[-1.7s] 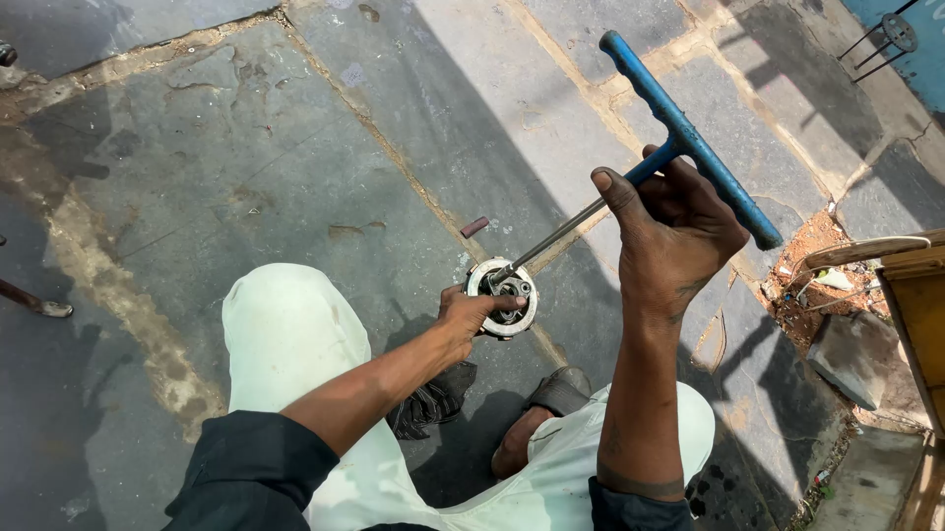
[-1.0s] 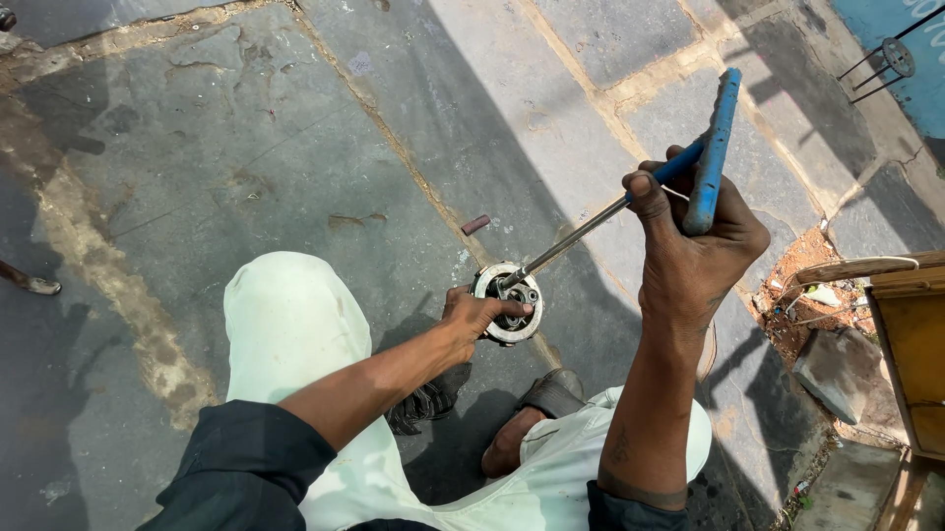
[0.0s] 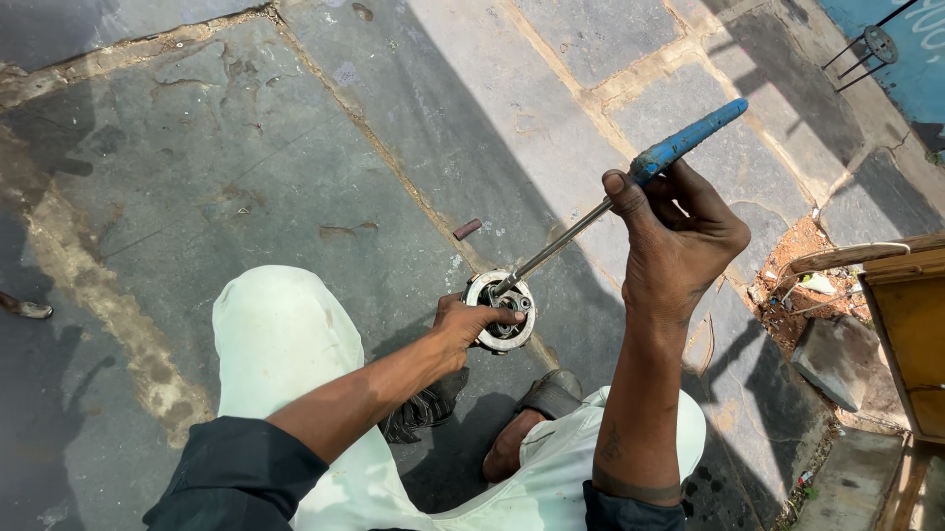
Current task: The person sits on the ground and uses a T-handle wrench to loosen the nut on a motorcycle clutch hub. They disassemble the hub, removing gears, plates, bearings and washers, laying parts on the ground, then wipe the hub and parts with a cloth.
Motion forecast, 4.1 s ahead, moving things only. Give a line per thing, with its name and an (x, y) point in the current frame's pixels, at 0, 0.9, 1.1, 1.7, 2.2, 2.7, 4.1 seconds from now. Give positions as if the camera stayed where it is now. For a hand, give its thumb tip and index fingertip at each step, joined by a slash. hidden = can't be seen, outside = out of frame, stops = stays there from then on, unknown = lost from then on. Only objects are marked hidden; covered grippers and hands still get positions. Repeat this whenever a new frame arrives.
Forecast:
blue T-handle wrench: (608, 202) (616, 201) (614, 199) (537, 264) (479, 297) stops
clutch hub with friction plates: (501, 310) (503, 311) (503, 312) (472, 317) stops
triangular bearing plate: (508, 304) (509, 307) (509, 308) (476, 311) hidden hidden hidden
left hand: (517, 320)/(504, 310) (521, 321)/(507, 308) (520, 322)/(501, 310) (490, 327)/(451, 318) (480, 325)/(470, 318) stops
right hand: (616, 176)/(651, 154) (622, 181)/(643, 159) (616, 179)/(638, 159) (508, 261)/(517, 277) (469, 310)/(475, 298) (469, 308)/(477, 299) (470, 306)/(485, 298)

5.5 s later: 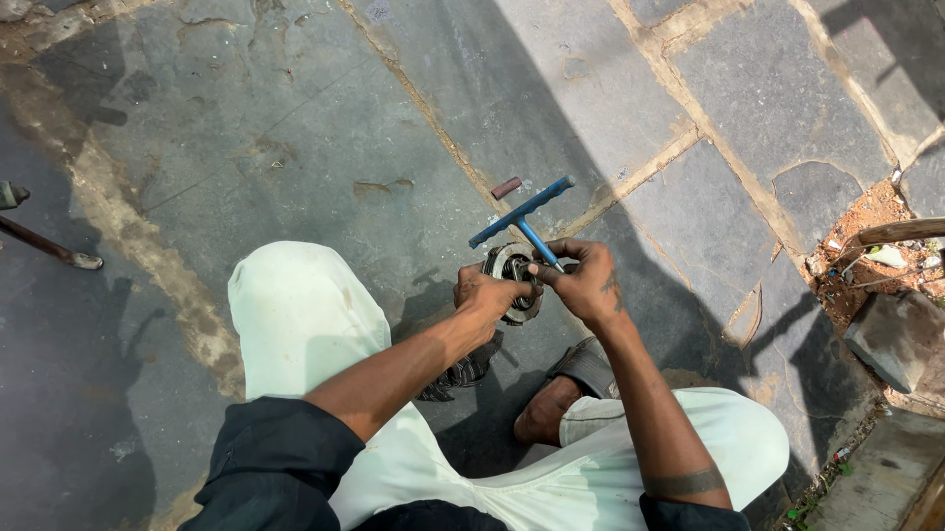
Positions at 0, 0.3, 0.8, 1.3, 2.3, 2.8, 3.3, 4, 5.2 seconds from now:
blue T-handle wrench: (548, 255) (582, 252) (542, 294) (546, 315) (548, 325) stops
clutch hub with friction plates: (512, 283) (504, 290) (490, 293) (498, 282) (518, 280) (517, 280) (514, 286) (515, 289) (497, 293)
triangular bearing plate: (517, 274) (510, 282) (498, 284) (507, 273) (525, 284) (655, 247) (605, 278) (606, 255) (549, 247)
dark clutch spring: hidden hidden hidden hidden hidden (538, 274) (533, 281) (535, 284) (514, 290)
dark clutch spring: hidden hidden hidden hidden hidden (514, 300) (513, 304) (513, 309) (493, 312)
left hand: (537, 292)/(487, 281) (528, 297)/(469, 282) (509, 300)/(497, 286) (515, 293)/(504, 277) (504, 248)/(512, 275) (507, 251)/(515, 274) (510, 256)/(509, 279) (517, 259)/(515, 283) (505, 271)/(494, 295)
right hand: (531, 268)/(538, 255) (557, 243)/(564, 245) (530, 277)/(535, 278) (554, 277)/(560, 282) (513, 315)/(543, 263) (707, 254)/(638, 240) (591, 288)/(589, 247) (582, 279)/(623, 212) (538, 255)/(561, 244)

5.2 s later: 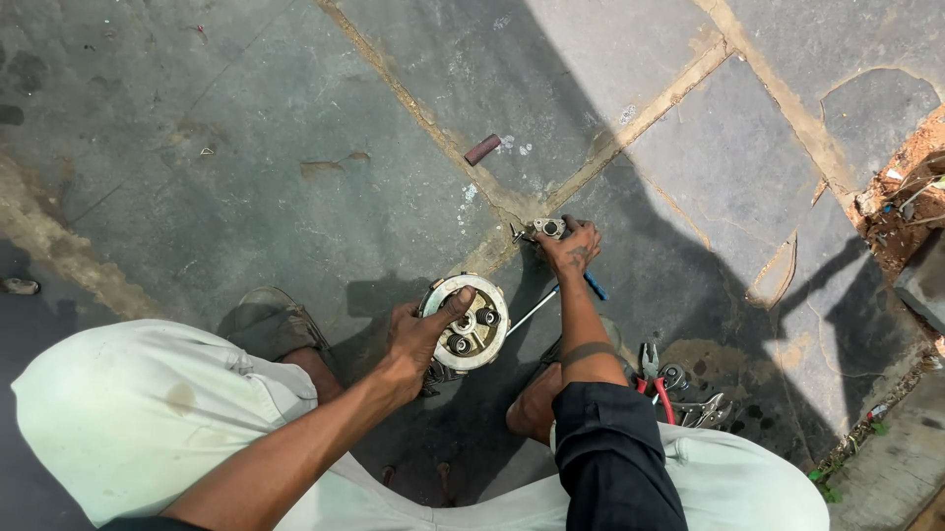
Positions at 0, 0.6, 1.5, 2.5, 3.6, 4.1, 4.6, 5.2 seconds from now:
clutch hub with friction plates: (465, 322) (462, 326) (490, 319) (482, 319) (483, 312) (504, 315) (507, 322) (511, 309)
triangular bearing plate: (548, 229) (546, 213) (567, 224) stops
dark clutch spring: (486, 316) (480, 323) (518, 314) (600, 184) (593, 203) hidden hidden hidden
dark clutch spring: (459, 345) (454, 347) (486, 344) (477, 343) (479, 335) (500, 339) (499, 356) (527, 322)
dark clutch spring: hidden hidden (477, 297) (470, 300) (470, 294) (491, 295) (492, 303) (497, 291)
left hand: (469, 300)/(465, 318) (462, 307)/(462, 324) (453, 279)/(494, 290) (450, 282)/(483, 290) (450, 276)/(480, 286) (464, 274)/(504, 281) (467, 282)/(508, 293) (474, 273)/(507, 286)
right hand: (537, 235)/(564, 219) (530, 221)/(561, 206) (507, 360)/(512, 312) (584, 196)/(592, 174) (575, 206)/(591, 181) (513, 366)/(521, 330) (494, 381)/(506, 344) (529, 343)/(535, 311)

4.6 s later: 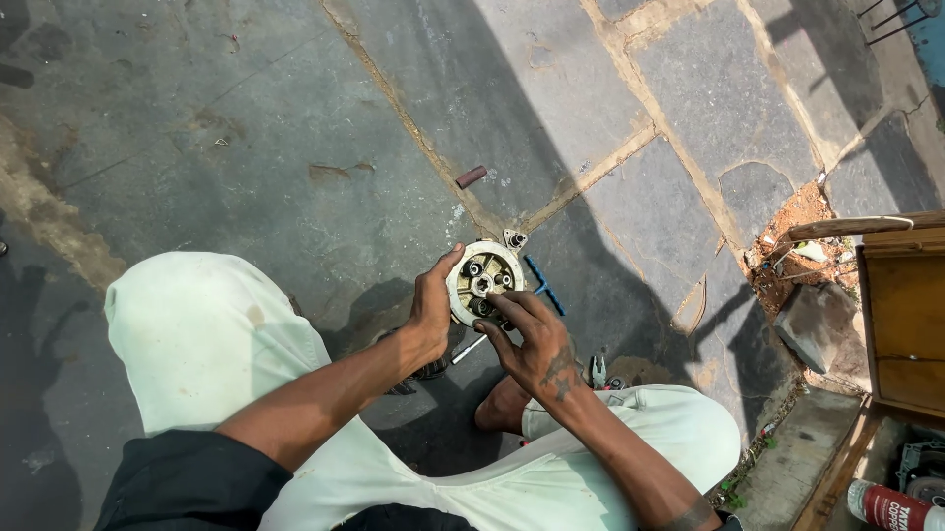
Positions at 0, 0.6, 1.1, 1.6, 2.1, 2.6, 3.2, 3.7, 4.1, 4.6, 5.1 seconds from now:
clutch hub with friction plates: (484, 285) (483, 280) (472, 274) (471, 279) (491, 276) (505, 283) (501, 294) (493, 291) (496, 294) (494, 295) (475, 284)
dark clutch spring: (483, 307) (506, 279) (533, 213) (532, 234) hidden hidden hidden hidden hidden hidden hidden
dark clutch spring: (472, 268) (473, 263) (460, 259) (461, 265) (484, 258) (491, 267) (499, 277) (511, 267) (545, 231) (563, 220) (547, 235)
left hand: (454, 247)/(484, 262) (456, 245)/(479, 262) (448, 240)/(468, 259) (448, 246)/(468, 270) (467, 238)/(494, 266) (486, 246)/(511, 260) (483, 251)/(509, 272) (472, 246)/(498, 268) (478, 246)/(499, 272) (478, 247)/(497, 278) (451, 241)/(473, 268)
right hand: (478, 328)/(489, 296) (507, 297)/(512, 271) (529, 217)/(532, 210) (525, 236)/(532, 229) (572, 138)/(582, 124) (495, 299)/(503, 263) (500, 291)/(507, 266) (508, 282)/(516, 257) (544, 244)/(551, 225) (554, 226)/(561, 217) (541, 240)/(545, 231)

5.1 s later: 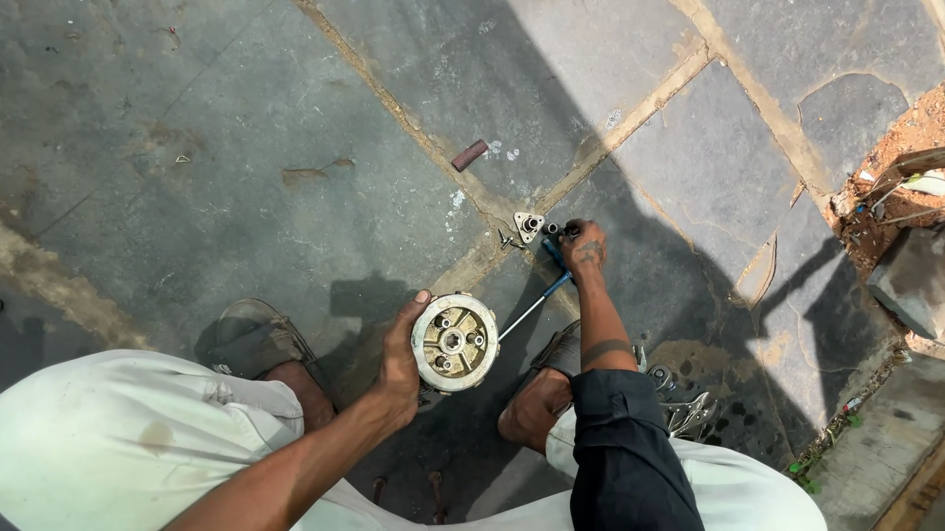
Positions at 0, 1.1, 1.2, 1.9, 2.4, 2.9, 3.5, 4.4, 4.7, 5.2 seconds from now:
clutch hub with friction plates: (453, 341) (472, 333) (480, 336) (496, 355) (500, 337) (506, 332) (506, 345) (500, 338) stops
left hand: (418, 296)/(455, 314) (430, 282)/(477, 299) (437, 285)/(481, 298) (451, 304)/(506, 308) (454, 293)/(522, 285) (464, 294)/(529, 294) (469, 301)/(531, 304) (476, 296)/(529, 307) (460, 288)/(525, 297) (472, 302)/(532, 286)
right hand: (563, 237)/(569, 225) (607, 193)/(623, 172) (586, 217)/(602, 191) (466, 410)/(516, 308) (473, 385)/(536, 279) (479, 383)/(539, 277) (480, 401)/(527, 284) (477, 397)/(522, 278) (461, 409)/(513, 268) (458, 407)/(514, 272)

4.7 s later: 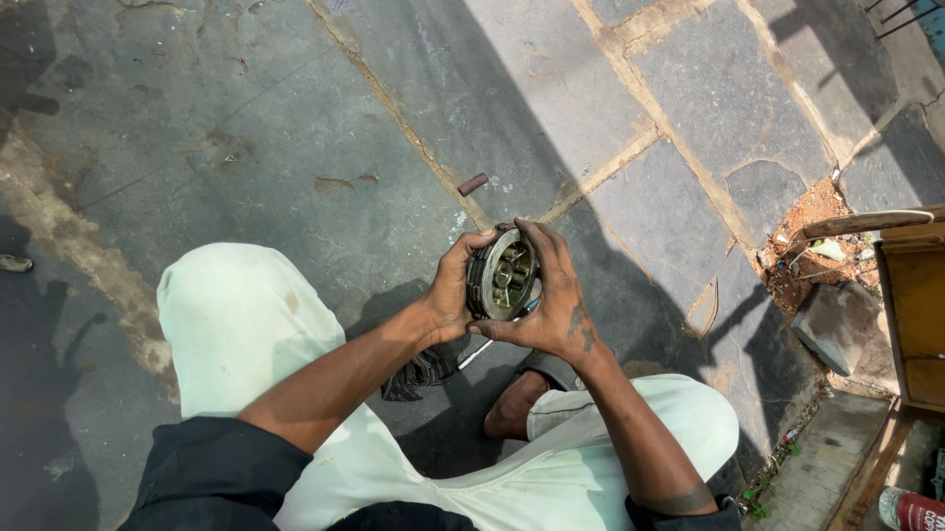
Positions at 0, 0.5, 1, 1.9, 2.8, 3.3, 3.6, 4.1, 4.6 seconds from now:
clutch hub with friction plates: (503, 276) (506, 278) (544, 264) (539, 269) (535, 275) (534, 275) (535, 275) (532, 277) (546, 271)
left hand: (482, 232)/(525, 249) (494, 234)/(528, 246) (522, 336)/(536, 208) (512, 324)/(535, 215) (504, 325)/(535, 220) (506, 324)/(534, 218) (502, 323)/(535, 220) (497, 318)/(529, 218) (488, 307)/(522, 202)
right hand: (477, 330)/(519, 221) (474, 329)/(520, 223) (536, 310)/(535, 222) (542, 286)/(527, 236) (537, 288)/(523, 236) (538, 286)/(519, 239) (534, 288)/(519, 237) (540, 284)/(517, 247) (572, 275)/(531, 243)

